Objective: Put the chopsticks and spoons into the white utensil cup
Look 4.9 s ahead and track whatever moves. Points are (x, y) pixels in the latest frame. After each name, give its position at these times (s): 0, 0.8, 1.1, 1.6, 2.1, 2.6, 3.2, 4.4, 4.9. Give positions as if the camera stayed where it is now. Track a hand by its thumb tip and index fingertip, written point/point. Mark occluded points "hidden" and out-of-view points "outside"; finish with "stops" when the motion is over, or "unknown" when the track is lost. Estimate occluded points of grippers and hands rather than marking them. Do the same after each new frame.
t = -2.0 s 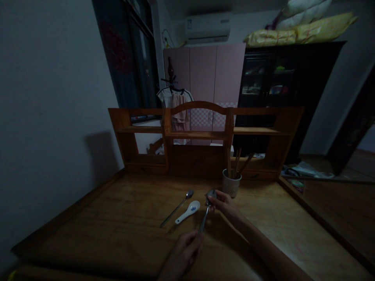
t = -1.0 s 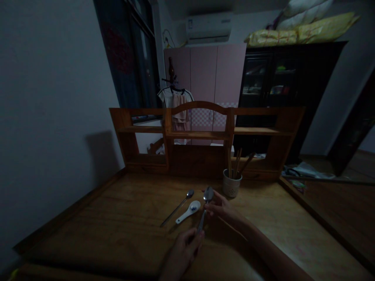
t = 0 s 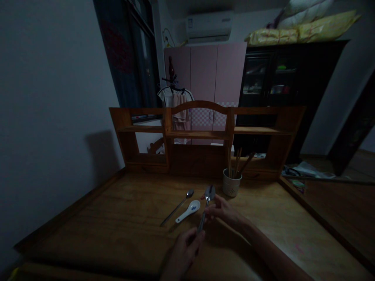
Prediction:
large metal spoon: (206, 208) (206, 207) (206, 207) (207, 207) (207, 209) (207, 207) (230, 152) hidden hidden
left hand: (204, 231)/(201, 243) (203, 231)/(200, 242) (202, 229)/(199, 242) (202, 229)/(199, 243) (196, 225)/(199, 243) (197, 224)/(202, 241) (202, 231)/(196, 250) unknown
right hand: (207, 210)/(203, 199) (207, 209)/(204, 197) (206, 208)/(203, 198) (213, 192)/(206, 198) (210, 204)/(206, 197) (212, 201)/(208, 193) (244, 146)/(242, 144) unknown

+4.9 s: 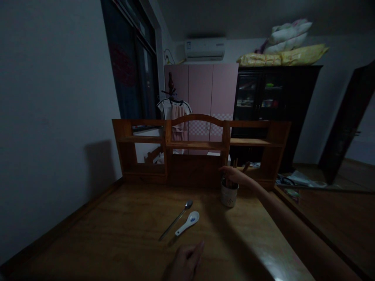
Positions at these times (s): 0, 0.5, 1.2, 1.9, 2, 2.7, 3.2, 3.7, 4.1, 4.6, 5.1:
slender long-handled metal spoon: (177, 219) (177, 219) (177, 219) (174, 202) (177, 198) (207, 205) (206, 205) (206, 202) (206, 204) stops
right hand: (230, 179)/(220, 171) (226, 167)/(224, 168) (215, 213)/(214, 196) (215, 214)/(211, 199) stops

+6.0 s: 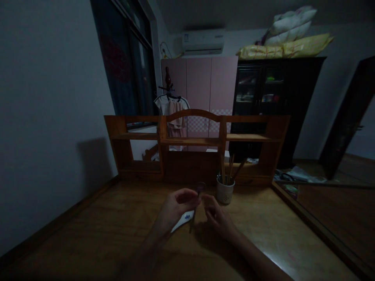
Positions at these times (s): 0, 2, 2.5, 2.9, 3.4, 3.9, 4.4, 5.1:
white ceramic soup spoon: (183, 220) (183, 220) (183, 220) (181, 220) (197, 230) (229, 164) (225, 177) hidden
right hand: (208, 208)/(204, 197) (239, 174)/(238, 175) (231, 203)/(228, 196) (217, 226)/(212, 217) (214, 221)/(213, 225) (233, 152)/(233, 156) (226, 171)/(227, 176) (221, 181)/(225, 184)

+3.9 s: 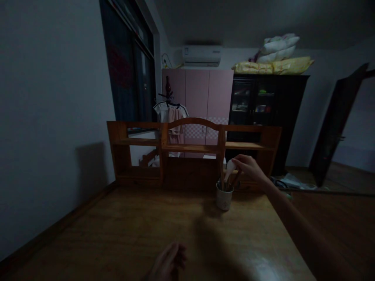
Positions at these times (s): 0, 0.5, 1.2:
white ceramic soup spoon: (229, 171) (224, 183) hidden
right hand: (233, 159)/(232, 163) (225, 177)/(226, 182) (220, 187)/(224, 189)

